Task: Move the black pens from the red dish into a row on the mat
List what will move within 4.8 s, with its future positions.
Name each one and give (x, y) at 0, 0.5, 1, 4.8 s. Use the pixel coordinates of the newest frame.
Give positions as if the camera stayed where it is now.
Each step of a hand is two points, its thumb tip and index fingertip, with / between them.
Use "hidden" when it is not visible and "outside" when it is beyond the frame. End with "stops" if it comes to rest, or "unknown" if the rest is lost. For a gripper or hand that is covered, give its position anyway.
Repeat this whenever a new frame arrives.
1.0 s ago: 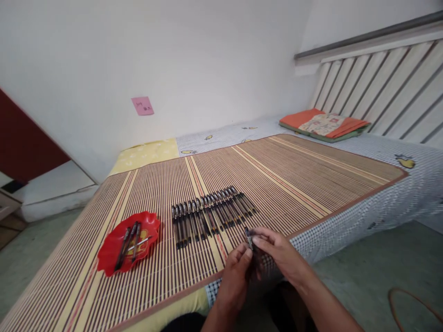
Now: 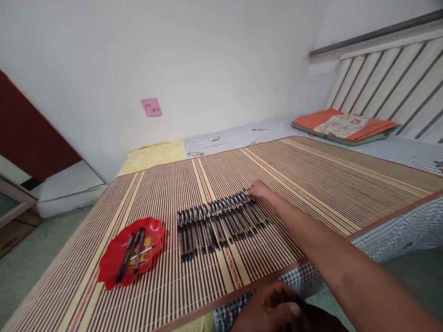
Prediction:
left hand: (302, 310)/(302, 308) (304, 311)/(300, 309) (304, 312)/(300, 310) outside
right hand: (246, 194)/(249, 193) (249, 194)/(249, 194) (249, 193)/(249, 194) outside

